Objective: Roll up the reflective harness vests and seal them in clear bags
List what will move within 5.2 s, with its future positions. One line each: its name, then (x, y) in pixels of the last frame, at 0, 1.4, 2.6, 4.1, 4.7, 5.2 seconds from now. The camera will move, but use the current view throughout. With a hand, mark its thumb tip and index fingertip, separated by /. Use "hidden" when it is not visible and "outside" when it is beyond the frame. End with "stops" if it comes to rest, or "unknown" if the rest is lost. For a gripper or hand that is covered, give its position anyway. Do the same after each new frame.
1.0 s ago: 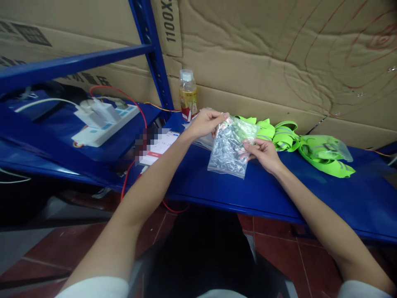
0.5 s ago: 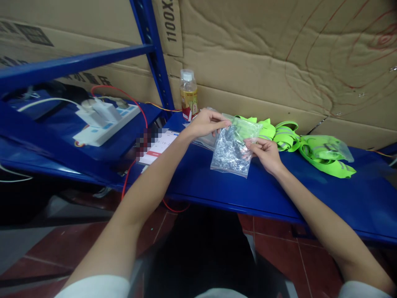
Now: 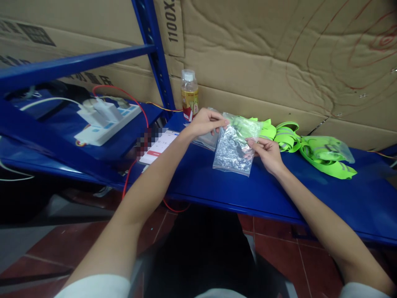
clear plastic zip bag: (236, 145) (241, 143) hidden (241, 106) (244, 118) (235, 114)
left hand: (231, 124)/(228, 127) (219, 132)/(216, 126) (217, 133)/(210, 114) (229, 111)/(217, 110) (222, 107)/(222, 112) (214, 104)/(212, 111)

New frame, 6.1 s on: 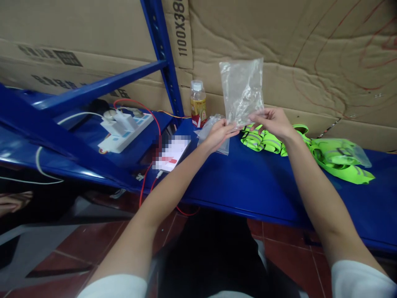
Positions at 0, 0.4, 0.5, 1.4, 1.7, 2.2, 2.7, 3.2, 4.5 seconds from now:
clear plastic zip bag: (243, 92) (256, 100) (264, 108) (266, 145) (268, 142) (251, 133) (254, 123) (261, 127) (262, 136)
left hand: (237, 123)/(229, 125) (242, 139)/(230, 140) (238, 148)/(227, 140) (232, 146)/(235, 133) (247, 139)/(253, 128) (261, 152)/(271, 129) (263, 150)/(264, 138) (256, 142)/(257, 143) (239, 127)/(234, 123)
right hand: (245, 119)/(249, 120) (270, 108)/(271, 98) (279, 105)/(283, 91) (289, 124)/(287, 128) (290, 129)/(290, 126) (258, 146)/(259, 143) (258, 149)/(263, 147) (257, 150)/(259, 147) (283, 133)/(285, 132)

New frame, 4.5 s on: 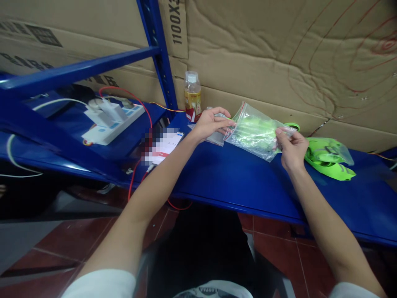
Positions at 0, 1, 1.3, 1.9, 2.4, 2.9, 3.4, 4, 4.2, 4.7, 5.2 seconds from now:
clear plastic zip bag: (256, 132) (290, 126) (368, 132) (236, 134) (224, 107) (224, 115) (235, 118) (222, 121) (218, 120) (216, 124) (216, 124)
neon reflective harness vest: (249, 132) (249, 132) (249, 132) (249, 132) (249, 132) (249, 132) (249, 132) (247, 133) (248, 133) (267, 132) (254, 140)
left hand: (234, 123)/(228, 118) (228, 124)/(226, 128) (226, 148)/(222, 132) (230, 146)/(225, 122) (228, 114)/(225, 99) (234, 131)/(221, 102) (229, 128)/(232, 126) (218, 134)/(222, 133) (217, 143)/(216, 136) (237, 148)/(235, 126) (245, 138)/(250, 129)
right hand: (276, 130)/(278, 129) (316, 120)/(310, 130) (377, 134)/(374, 142) (235, 164)/(236, 141) (255, 144)/(251, 124) (248, 146)/(244, 137) (247, 147)/(247, 143) (247, 148)/(248, 139) (247, 146)/(250, 142) (284, 131)/(274, 129) (252, 152)/(261, 129)

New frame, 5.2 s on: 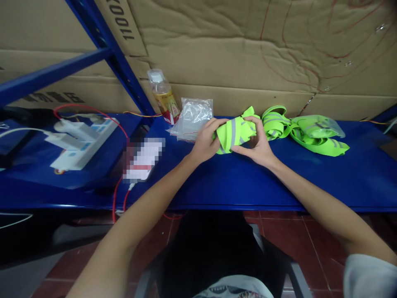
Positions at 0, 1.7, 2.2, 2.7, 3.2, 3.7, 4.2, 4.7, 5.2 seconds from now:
neon reflective harness vest: (235, 134) (259, 132) (267, 183) outside (240, 138) (234, 153) (242, 166) (240, 171) (239, 167)
left hand: (226, 133)/(230, 121) (260, 125)/(272, 123) (245, 159)/(260, 155) outside (232, 84)/(208, 79) (231, 176)/(229, 161) (226, 192)/(225, 182) (198, 197)/(197, 181) (167, 169)/(156, 150)
right hand: (234, 148)/(242, 119) (297, 124)/(271, 120) (284, 190)/(286, 176) outside (270, 155)/(278, 130) (254, 167)/(259, 154) (260, 185)/(266, 182) (286, 201)/(292, 187) (278, 209)/(282, 180)

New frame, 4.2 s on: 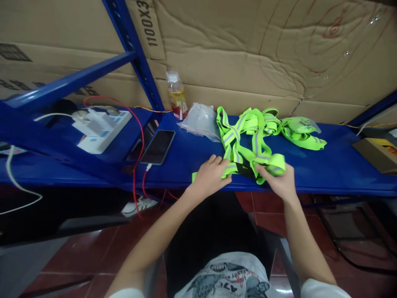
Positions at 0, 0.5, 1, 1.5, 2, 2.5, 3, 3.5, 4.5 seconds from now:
neon reflective harness vest: (243, 151) (241, 155) (240, 155) (240, 155) (241, 164) (250, 230) (234, 199) (232, 165) (249, 151)
left hand: (228, 175)/(227, 167) (206, 177)/(205, 165) (180, 153)/(171, 138) (206, 188)/(203, 173) (184, 188)/(197, 179) (188, 238)/(188, 224) (168, 166)/(172, 169) (186, 118)/(189, 131) (250, 122)/(248, 118)
right hand: (257, 166)/(261, 166) (276, 181)/(281, 171) (271, 188)/(274, 166) (273, 183)/(276, 174) (293, 192)/(294, 182) unknown

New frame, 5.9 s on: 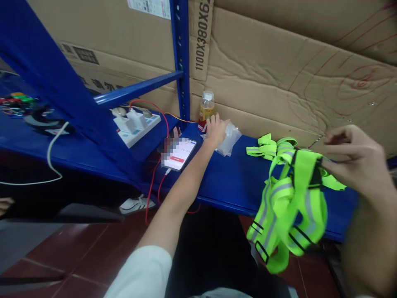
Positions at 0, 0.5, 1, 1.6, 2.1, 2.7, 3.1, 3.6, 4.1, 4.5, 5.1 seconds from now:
neon reflective harness vest: (290, 203) (266, 192) (257, 191) (248, 191) (254, 203) (249, 183) (244, 175) (250, 175) (249, 178) stops
left hand: (225, 133)/(229, 120) (237, 139)/(231, 137) (261, 167)/(255, 154) (236, 169)/(234, 162) (226, 174)/(223, 175) (225, 150)/(211, 149) (229, 137)/(219, 130) (235, 130)/(221, 125) (235, 137)/(226, 131) (239, 134)/(239, 127) (242, 124)/(243, 125)
right hand: (319, 159)/(316, 158) (280, 154)/(270, 151) (270, 153)/(274, 159) (275, 176)/(284, 180) unknown

